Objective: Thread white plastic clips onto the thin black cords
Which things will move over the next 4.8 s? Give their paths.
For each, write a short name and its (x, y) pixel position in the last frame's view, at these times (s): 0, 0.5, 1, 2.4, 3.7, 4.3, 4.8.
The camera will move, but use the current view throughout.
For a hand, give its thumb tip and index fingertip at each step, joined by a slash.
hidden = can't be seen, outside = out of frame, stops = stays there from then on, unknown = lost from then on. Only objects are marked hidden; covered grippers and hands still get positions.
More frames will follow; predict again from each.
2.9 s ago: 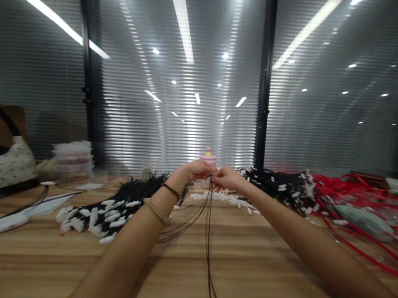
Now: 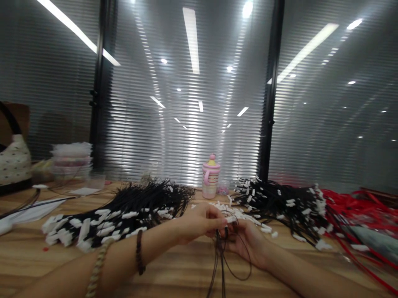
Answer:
bunch of thin black cords with white clips: (221, 240) (214, 251) (209, 242) (207, 245) (208, 246) (207, 244) (206, 243)
left hand: (232, 223)/(228, 230) (229, 237)/(221, 245) (220, 225)/(217, 233) (221, 226)/(221, 229) (223, 226)/(221, 229) (222, 225)/(222, 225) (222, 223)/(221, 225)
right hand: (228, 225)/(225, 224) (242, 229)/(243, 233) (231, 240)/(232, 248) (224, 239)/(225, 249) (221, 234)/(224, 240) (220, 231)/(226, 246) (220, 231)/(225, 244)

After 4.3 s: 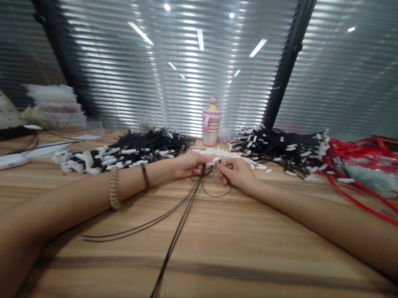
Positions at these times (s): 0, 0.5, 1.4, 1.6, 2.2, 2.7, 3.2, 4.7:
bunch of thin black cords with white clips: (203, 175) (201, 174) (204, 176) (204, 177) (204, 175) (195, 148) (205, 169) (203, 159)
left hand: (217, 161)/(217, 162) (217, 160)/(216, 162) (218, 161)/(216, 167) (218, 162)/(215, 170) (218, 159)/(215, 166) (204, 124)/(206, 132) (222, 158)/(215, 170) (214, 137)/(214, 145)
right hand: (215, 166)/(219, 176) (215, 166)/(219, 175) (215, 165)/(219, 175) (216, 167)/(219, 175) (216, 167)/(216, 171) (224, 175)/(220, 176) (229, 155)/(220, 157) (217, 167)/(211, 174)

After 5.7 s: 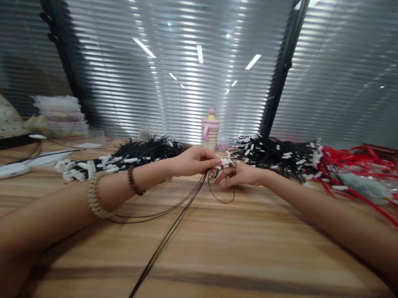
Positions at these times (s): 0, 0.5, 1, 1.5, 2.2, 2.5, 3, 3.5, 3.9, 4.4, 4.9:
bunch of thin black cords with white clips: (206, 176) (205, 180) (205, 180) (210, 179) stops
left hand: (223, 164)/(216, 175) (223, 173)/(214, 183) (215, 171)/(210, 180) (215, 162)/(211, 173) (216, 162)/(212, 170) (213, 161)/(214, 168) (215, 162)/(216, 170) (215, 163)/(215, 171) (215, 165)/(214, 173) stops
right hand: (223, 188)/(217, 184) (219, 171)/(212, 171) (229, 174)/(224, 164) (209, 176)/(211, 184) (208, 177)/(211, 186) (211, 175)/(208, 182) (210, 178)/(209, 185) stops

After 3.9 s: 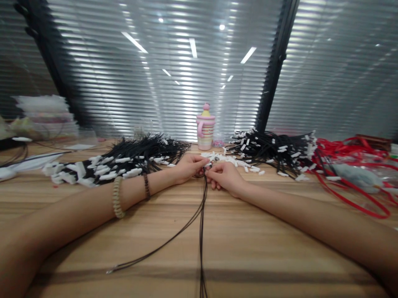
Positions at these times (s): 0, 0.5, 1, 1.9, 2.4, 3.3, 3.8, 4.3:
right hand: (206, 174)/(207, 181) (206, 172)/(207, 181) (206, 174)/(207, 181) (206, 174)/(207, 181) (212, 170)/(214, 171) (272, 92)/(262, 93) (212, 167)/(216, 174) (213, 173)/(211, 172)

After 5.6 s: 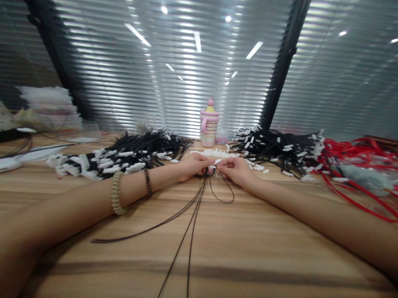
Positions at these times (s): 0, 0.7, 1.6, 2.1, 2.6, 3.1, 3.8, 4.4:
left hand: (218, 161)/(214, 171) (218, 158)/(215, 167) (224, 174)/(219, 183) (218, 161)/(212, 169) (218, 158)/(212, 168) (218, 157)/(214, 164) (218, 157)/(213, 164) (218, 159)/(214, 169)
right hand: (217, 168)/(218, 169) (216, 169)/(223, 165) (221, 165)/(220, 162) (210, 178)/(210, 184) (207, 174)/(208, 183) (208, 174)/(206, 181) (209, 179)/(211, 180) (206, 177)/(211, 185)

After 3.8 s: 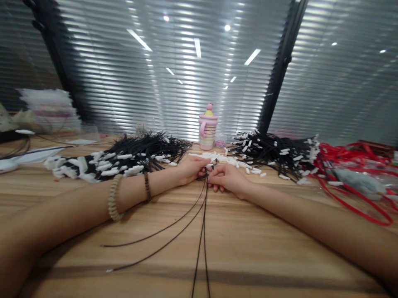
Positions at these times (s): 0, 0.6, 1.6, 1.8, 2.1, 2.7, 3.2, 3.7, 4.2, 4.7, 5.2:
right hand: (207, 182)/(209, 183) (204, 180)/(209, 188) (210, 181)/(209, 182) (217, 178)/(211, 174) (240, 138)/(234, 140) (241, 129)/(241, 135) (220, 171)/(221, 180) stops

